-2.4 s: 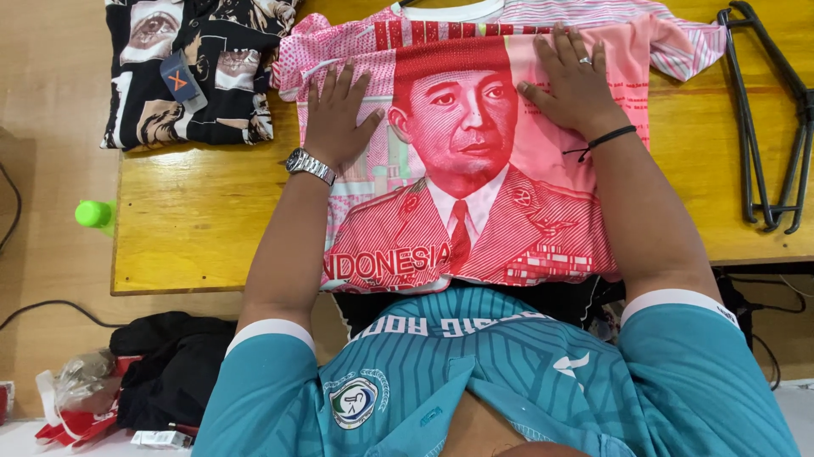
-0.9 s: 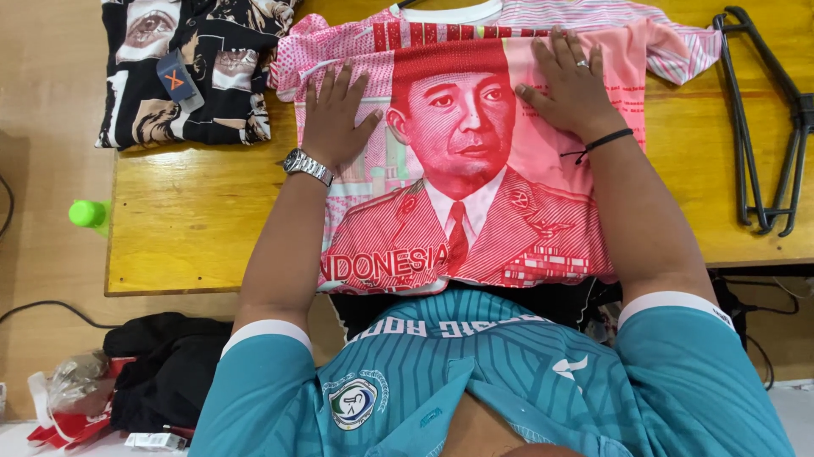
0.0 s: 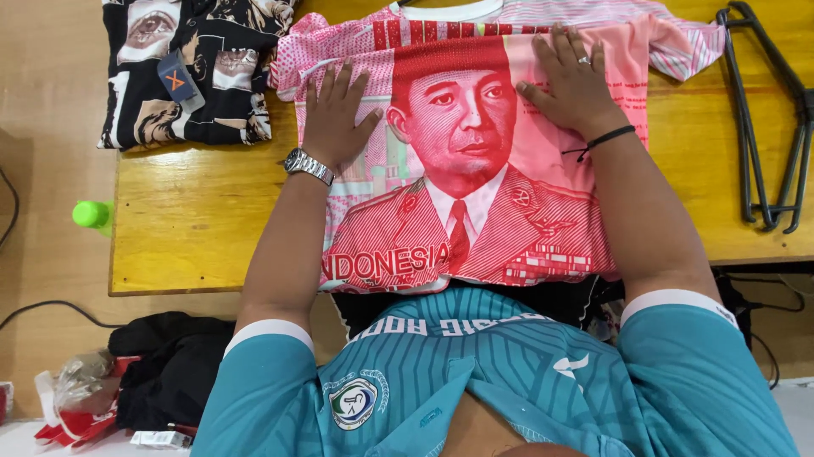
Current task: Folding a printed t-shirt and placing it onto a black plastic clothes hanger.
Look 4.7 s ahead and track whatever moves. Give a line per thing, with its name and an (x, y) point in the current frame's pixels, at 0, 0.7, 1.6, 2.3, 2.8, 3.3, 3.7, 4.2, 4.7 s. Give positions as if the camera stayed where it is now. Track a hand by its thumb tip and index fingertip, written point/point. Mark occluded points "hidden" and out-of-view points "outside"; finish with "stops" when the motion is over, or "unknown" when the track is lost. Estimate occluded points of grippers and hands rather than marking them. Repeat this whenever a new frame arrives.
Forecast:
left hand: (377, 112)/(364, 72) (377, 113)/(365, 73) (376, 111)/(364, 71) (377, 110)/(364, 70) (379, 112)/(366, 72) (379, 112)/(366, 72) (378, 112)/(366, 72) (377, 112)/(366, 72) (354, 90)/(333, 51)

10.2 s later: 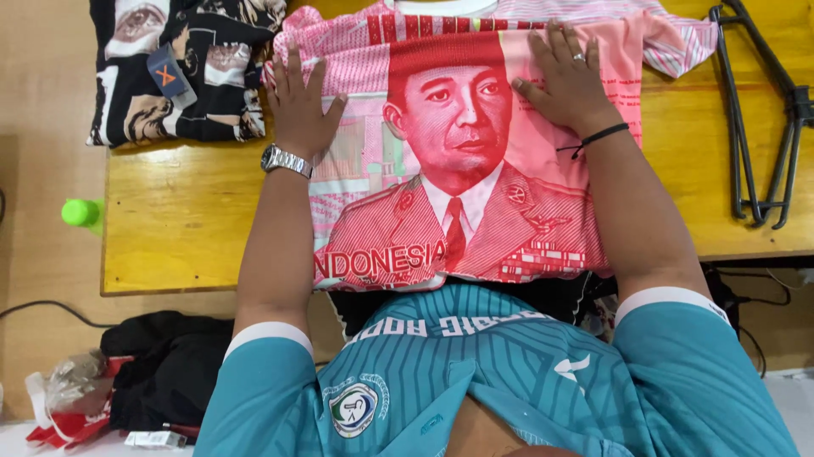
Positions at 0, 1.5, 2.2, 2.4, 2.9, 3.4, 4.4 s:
left hand: (343, 96)/(322, 61) (339, 94)/(317, 59) (336, 95)/(316, 60) (335, 93)/(316, 59) (342, 100)/(320, 63) (290, 74)/(274, 84) (304, 210)/(297, 216)
right hand: (517, 83)/(536, 33) (513, 82)/(530, 32) (512, 84)/(528, 34) (513, 82)/(530, 33) (518, 80)/(535, 31) (557, 66)/(577, 24) (628, 193)/(653, 205)

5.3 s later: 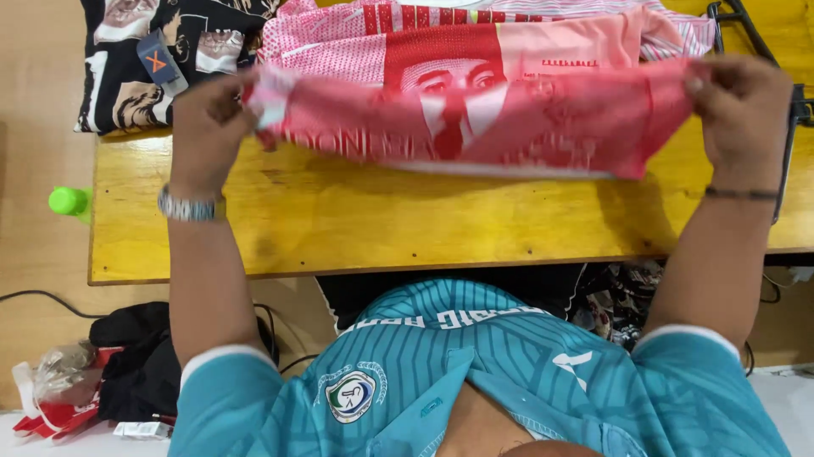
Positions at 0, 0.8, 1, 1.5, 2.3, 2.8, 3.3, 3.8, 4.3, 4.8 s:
pink banknote-print t-shirt: (468, 95) (467, 70) (466, 69) (464, 69) (464, 74) (466, 81) stops
left hand: (262, 110)/(259, 73) (314, 127)/(310, 114) (301, 120)/(298, 110) (297, 123)/(297, 121) (282, 134)/(281, 133) (369, 162)/(373, 148) (446, 151)/(438, 141) (444, 149)/(439, 139) (440, 146)/(442, 138) (441, 155)/(441, 142)
right hand: (691, 83)/(699, 61) (567, 114)/(569, 100) (582, 121)/(584, 107) (587, 134)/(590, 120) (616, 127)/(615, 118) (568, 146)/(571, 136) (468, 156)/(468, 148) (470, 146)/(471, 138) stops

